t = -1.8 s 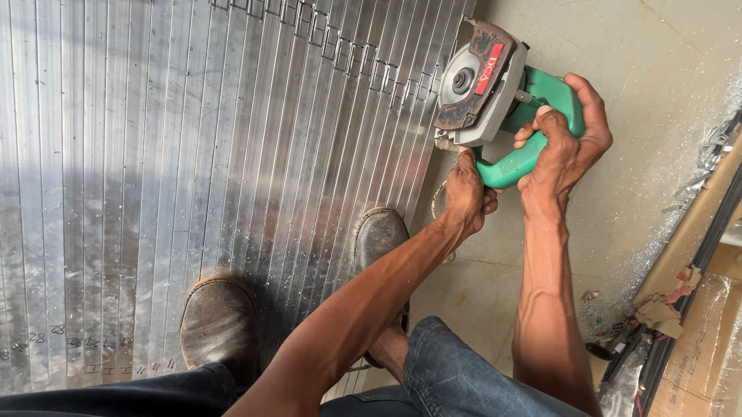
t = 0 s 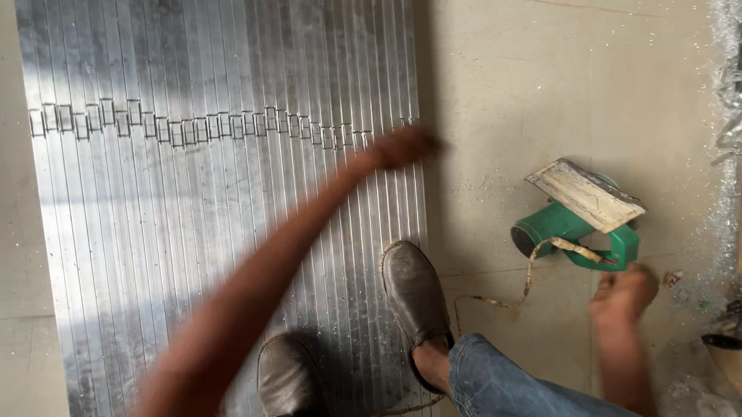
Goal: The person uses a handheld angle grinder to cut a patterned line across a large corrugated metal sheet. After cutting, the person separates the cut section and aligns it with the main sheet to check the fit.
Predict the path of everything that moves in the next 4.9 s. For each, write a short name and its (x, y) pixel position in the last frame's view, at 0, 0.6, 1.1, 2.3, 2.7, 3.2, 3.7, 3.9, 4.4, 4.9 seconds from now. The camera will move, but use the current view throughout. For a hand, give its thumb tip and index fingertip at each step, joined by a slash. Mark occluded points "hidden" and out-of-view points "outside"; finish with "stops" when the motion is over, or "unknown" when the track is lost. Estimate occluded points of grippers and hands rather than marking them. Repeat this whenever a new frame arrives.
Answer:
long aluminium bar: (419, 174) (416, 178) (429, 158) (429, 171) (462, 178) (427, 183) (427, 179) (424, 182) (419, 172) (422, 167)
left hand: (428, 157)/(434, 147) (322, 118)/(320, 92) (424, 138)/(437, 100) (399, 93)/(402, 97) (420, 106)/(415, 105) (399, 72)/(401, 72) (403, 126)/(415, 87) (405, 143)/(414, 97) (400, 187)/(413, 133) (400, 192)/(423, 166)
right hand: (628, 260)/(624, 252) (414, 209)/(415, 207) (433, 203)/(434, 216) (434, 223)/(433, 220) (458, 245)/(470, 249) (436, 221)/(433, 219) (428, 226)/(433, 212) (429, 210)/(432, 197) (426, 209)/(431, 212) (424, 207)/(436, 215)

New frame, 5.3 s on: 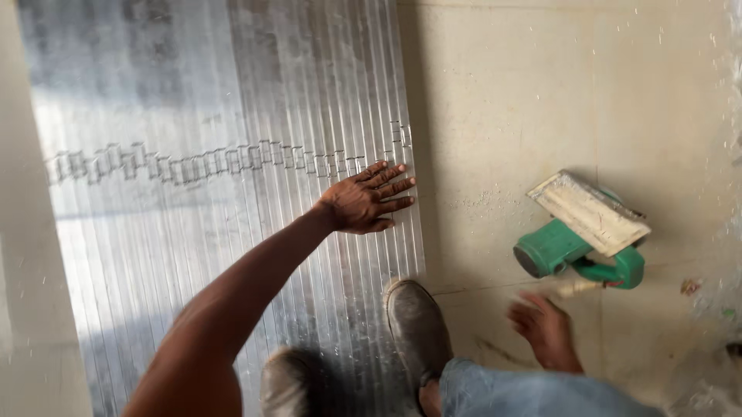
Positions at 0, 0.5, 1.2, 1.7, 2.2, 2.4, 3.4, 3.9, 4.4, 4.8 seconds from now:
green handheld power cutter: (583, 232) (591, 243) (554, 182) (552, 181) (550, 185) (487, 121) (442, 123) stops
left hand: (397, 225)/(414, 198) (415, 226)/(407, 212) (397, 218)/(401, 217) (413, 184)/(413, 187) (545, 285)/(560, 286) (483, 186)/(523, 195) (433, 163)/(463, 186) (429, 163)/(456, 187) stops
right hand: (531, 287)/(514, 292) (635, 269)/(609, 266) (589, 180)/(629, 129) (593, 164)/(618, 130) (584, 138)/(589, 117) (519, 98)/(525, 70) (455, 111)/(457, 90) (455, 116)/(456, 94) (456, 119)/(456, 97) (454, 121)/(453, 99)

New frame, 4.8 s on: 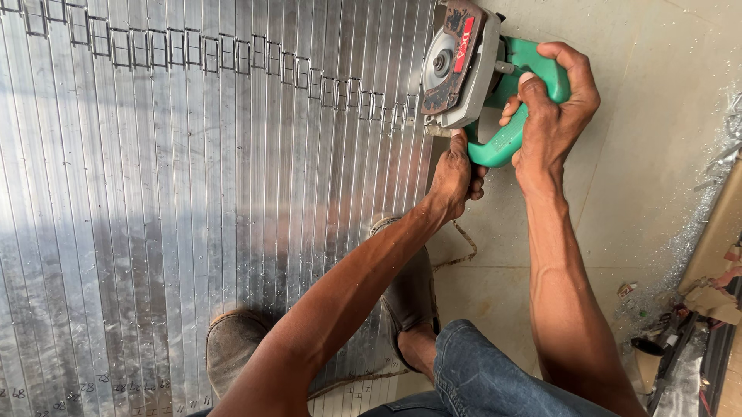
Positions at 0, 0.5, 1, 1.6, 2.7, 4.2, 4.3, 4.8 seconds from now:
green handheld power cutter: (490, 82) (490, 83) (493, 79) (502, 84) (498, 85) (591, 139) (591, 144) (556, 175)
left hand: (455, 125)/(475, 162) (454, 127)/(473, 163) (455, 126)/(477, 160) (466, 132)/(487, 165) (461, 132)/(482, 162) (594, 216)/(582, 229) (551, 203)/(531, 206) outside
right hand: (528, 81)/(538, 52) (527, 86)/(536, 56) (529, 75)/(542, 42) (540, 82)/(555, 52) (536, 86)/(549, 56) (642, 166)/(626, 154) (635, 170)/(616, 153) (490, 192)/(483, 171)

